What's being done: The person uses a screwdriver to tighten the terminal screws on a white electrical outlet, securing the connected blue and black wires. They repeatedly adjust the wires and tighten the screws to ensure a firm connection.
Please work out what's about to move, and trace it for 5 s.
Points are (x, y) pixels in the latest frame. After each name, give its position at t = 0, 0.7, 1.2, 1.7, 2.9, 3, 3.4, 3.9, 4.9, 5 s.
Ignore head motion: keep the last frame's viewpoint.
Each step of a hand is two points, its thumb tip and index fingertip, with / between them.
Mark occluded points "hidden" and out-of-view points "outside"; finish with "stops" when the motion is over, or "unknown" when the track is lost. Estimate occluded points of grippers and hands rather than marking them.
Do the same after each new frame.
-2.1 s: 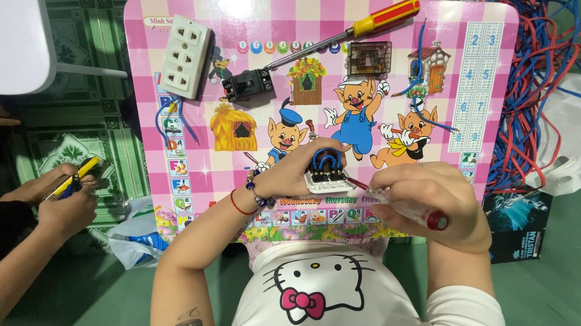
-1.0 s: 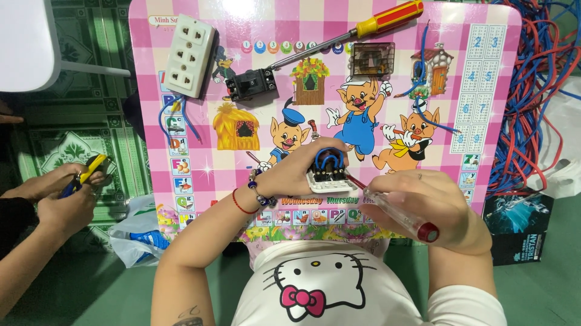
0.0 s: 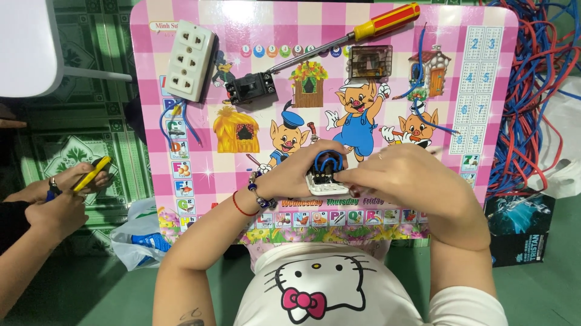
clear tester screwdriver with red cap: (380, 154) (370, 108) (392, 95) (374, 101) (352, 173) stops
right hand: (357, 179)/(345, 179) (368, 114)/(366, 107) (389, 101)/(384, 96) (375, 108)/(368, 98) (349, 178)/(340, 178) (348, 178)/(340, 179) (343, 181)/(347, 182) (356, 170)/(347, 178) (344, 181)/(347, 178) (343, 180)/(347, 178)

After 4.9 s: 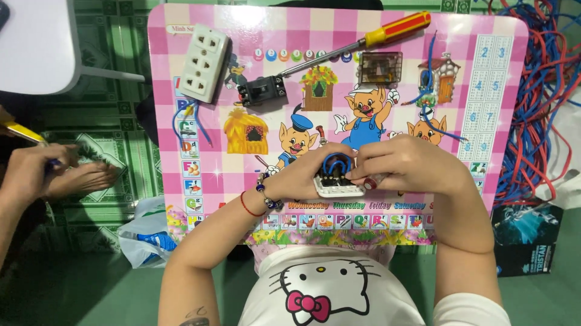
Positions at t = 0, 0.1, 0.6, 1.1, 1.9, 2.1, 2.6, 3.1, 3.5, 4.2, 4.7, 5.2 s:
right hand: (354, 184)/(358, 181) (354, 183)/(357, 181) (356, 183)/(359, 180) (354, 183)/(354, 181) (354, 182)/(354, 180) (352, 183)/(355, 179) (355, 181)/(356, 180) (355, 183)/(356, 180) (353, 185)/(355, 181) (354, 185)/(355, 180) (353, 183)/(357, 181) (373, 170)/(355, 180)

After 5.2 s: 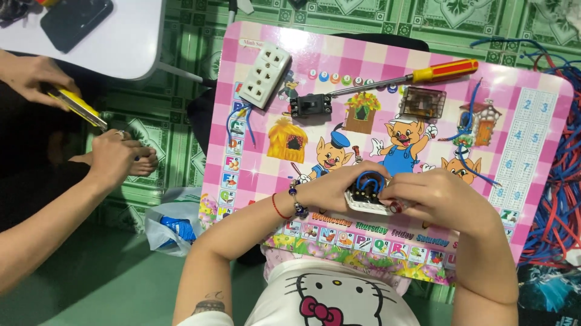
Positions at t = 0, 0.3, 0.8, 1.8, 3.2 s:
right hand: (405, 195)/(386, 200) (405, 193)/(386, 201) (410, 195)/(389, 205) (397, 192)/(385, 200) (386, 202)/(388, 200)

